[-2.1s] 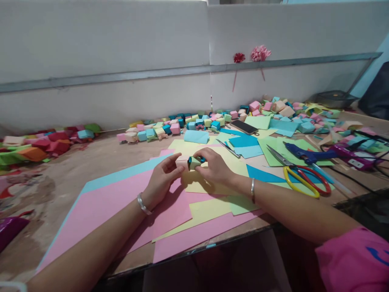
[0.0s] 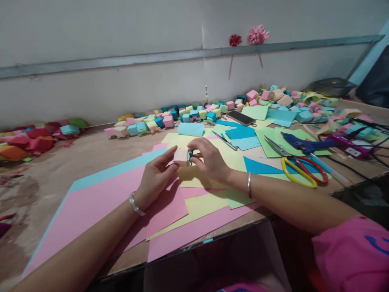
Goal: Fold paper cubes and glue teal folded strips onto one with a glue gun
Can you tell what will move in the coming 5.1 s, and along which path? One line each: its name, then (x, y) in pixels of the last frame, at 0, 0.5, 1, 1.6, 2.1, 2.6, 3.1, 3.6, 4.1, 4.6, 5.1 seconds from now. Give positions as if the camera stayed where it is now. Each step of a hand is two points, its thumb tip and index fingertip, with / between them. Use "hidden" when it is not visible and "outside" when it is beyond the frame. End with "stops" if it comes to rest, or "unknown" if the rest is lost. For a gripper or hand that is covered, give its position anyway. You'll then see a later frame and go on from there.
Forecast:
peach paper cube with teal strips: (181, 157) (179, 159) (168, 155) (113, 118) (116, 134) (122, 139) (125, 139) (128, 138) (120, 138) stops
left hand: (181, 164)/(176, 148) (182, 167)/(179, 145) (174, 161)/(167, 145) (124, 121)/(116, 115) (121, 131)/(120, 129) (115, 127)/(112, 125) (128, 136)/(129, 135) (132, 136)/(130, 131) (113, 134)/(108, 131) (125, 141)/(121, 135) (116, 135)/(112, 133)
right hand: (195, 158)/(189, 153) (194, 161)/(188, 154) (199, 162)/(190, 157) (189, 174)/(186, 174) (189, 174)/(184, 175) (190, 174)/(184, 176) (191, 173)/(185, 176) (190, 173)/(184, 177) stops

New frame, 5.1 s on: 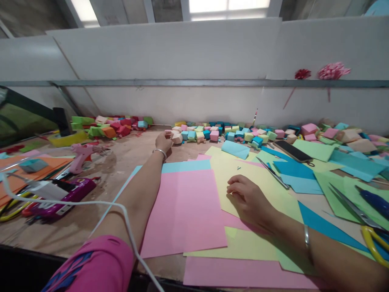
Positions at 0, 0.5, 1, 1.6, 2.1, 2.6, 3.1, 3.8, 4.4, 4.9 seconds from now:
creased light blue paper square: (235, 149) (235, 149) (235, 149) (235, 149) (235, 149) (235, 149) (235, 149) (230, 148) (225, 173) (223, 177)
right hand: (233, 195)/(229, 198) (234, 195)/(228, 198) (233, 199)/(230, 205) (235, 196)/(232, 186) (239, 194)/(234, 200) (239, 195)/(233, 200) (241, 192)/(234, 196) (241, 149)/(241, 145) (232, 185)/(231, 189) (227, 194)/(226, 189)

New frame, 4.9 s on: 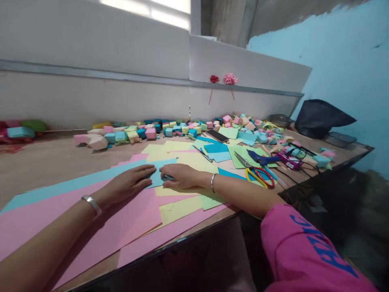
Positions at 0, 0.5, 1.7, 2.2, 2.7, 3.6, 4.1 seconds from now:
light green paper square: (229, 132) (229, 132) (229, 132) (220, 111) (220, 129) (208, 148) (221, 97)
teal paper square: (216, 148) (216, 148) (216, 148) (216, 148) (216, 148) (210, 150) (224, 113)
right hand: (163, 185)/(163, 181) (202, 150)/(205, 146) unknown

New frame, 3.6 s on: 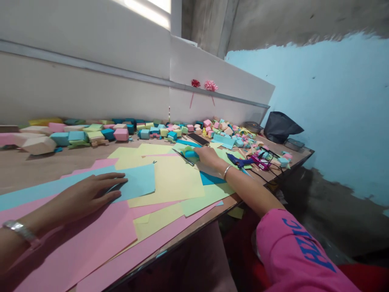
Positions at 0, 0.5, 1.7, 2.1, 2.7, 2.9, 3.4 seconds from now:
light green paper square: (189, 152) (203, 103) (160, 137) stops
teal paper square: (192, 155) (207, 119) (172, 144) stops
peach paper sheet: hidden hidden (207, 163) (209, 147) (162, 148) (169, 163) (171, 170)
left hand: (120, 192)/(127, 181) (121, 191)/(128, 182) (124, 192)/(130, 179) (123, 192)/(130, 181) (115, 188)/(125, 172) (117, 189)/(118, 165) (94, 173)/(94, 163)
right hand: (200, 157)/(196, 153) (216, 121)/(212, 115) (208, 157)/(205, 157) (216, 137)/(218, 138) (182, 145)/(187, 146) (184, 151)/(185, 152) (186, 153)/(184, 152)

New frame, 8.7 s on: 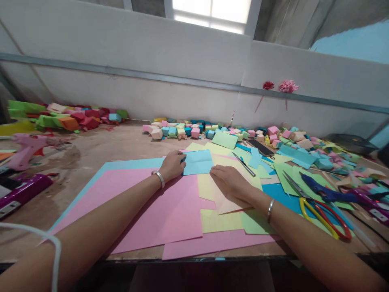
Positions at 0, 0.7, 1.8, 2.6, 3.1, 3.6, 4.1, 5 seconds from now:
creased light blue paper square: (198, 162) (198, 159) (210, 166) (209, 193) (216, 169) (213, 173) (211, 172) (210, 169)
left hand: (183, 162)/(188, 159) (191, 156)/(190, 150) (206, 167)/(200, 162) (207, 183)/(209, 178) (199, 157)/(204, 166) (204, 175)/(203, 179) (197, 171)/(200, 167) (201, 167)/(202, 169)
right hand: (217, 178)/(209, 177) (241, 165)/(230, 155) (225, 169)/(222, 164) (222, 170)/(220, 175) (222, 172)/(223, 172) (220, 176)/(221, 175) (223, 173)/(220, 167) (226, 167)/(220, 166)

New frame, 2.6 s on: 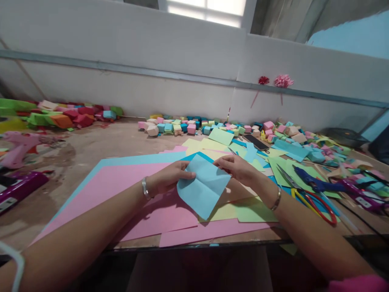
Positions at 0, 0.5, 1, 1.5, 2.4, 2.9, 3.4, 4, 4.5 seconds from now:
creased light blue paper square: (204, 186) (210, 163) (208, 168) (205, 167) (205, 163) (204, 173) (202, 179) (198, 184) (199, 180)
left hand: (201, 177)/(204, 172) (193, 152)/(199, 160) (198, 169)/(197, 173) (192, 166)/(194, 162) (195, 161)/(197, 163) (202, 170)/(201, 171) (203, 173)/(200, 178) (204, 174)/(198, 181) (203, 170)/(196, 176)
right hand: (216, 164)/(215, 169) (216, 166)/(217, 166) (215, 170)/(215, 169) (217, 167)/(214, 161) (220, 161)/(214, 160) (215, 162)/(219, 168) (214, 164)/(217, 170) (208, 169)/(211, 169) (208, 171)/(214, 172)

